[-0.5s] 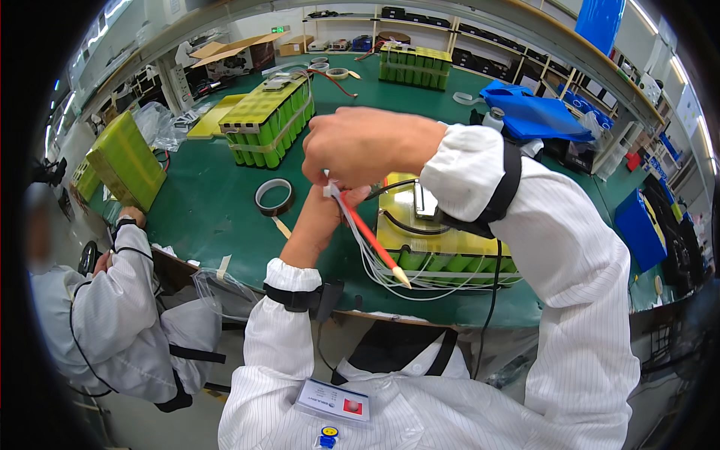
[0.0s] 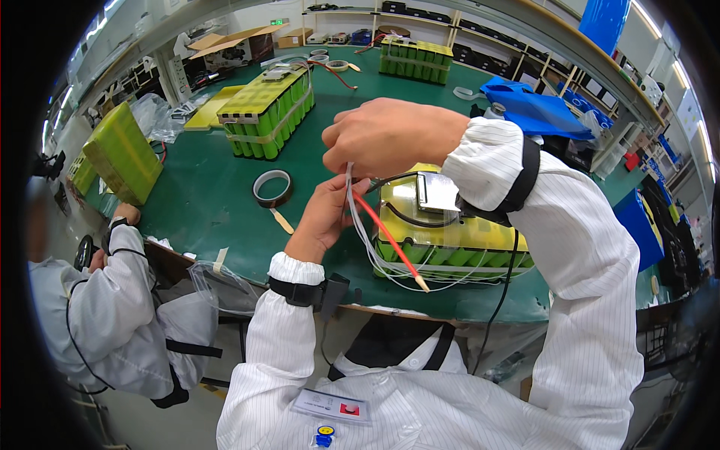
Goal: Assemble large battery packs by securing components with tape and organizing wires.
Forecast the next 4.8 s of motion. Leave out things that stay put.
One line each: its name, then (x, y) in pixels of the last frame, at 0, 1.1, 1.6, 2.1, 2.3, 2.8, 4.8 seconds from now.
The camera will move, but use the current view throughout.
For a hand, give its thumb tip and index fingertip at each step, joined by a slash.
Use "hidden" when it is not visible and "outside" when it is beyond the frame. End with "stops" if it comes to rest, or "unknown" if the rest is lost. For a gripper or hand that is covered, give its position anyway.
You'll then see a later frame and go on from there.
white wire bundle with connector: (362, 234) (376, 243) (371, 242) (362, 257) (373, 265) (375, 252) (368, 242)
thick red power cable: (385, 233) (299, 161) (311, 183) stops
left hand: (364, 181)/(367, 179) (305, 130)/(335, 143) (340, 190)/(348, 200) (358, 235)/(360, 237) (370, 247)/(371, 244) (347, 265)/(350, 254) (364, 248)/(367, 239)
right hand: (362, 165)/(354, 167) (402, 174)/(392, 175) (384, 173)/(372, 173) (372, 191)/(362, 191) (378, 195)/(370, 192) (377, 187)/(367, 181) (375, 277)/(390, 270)

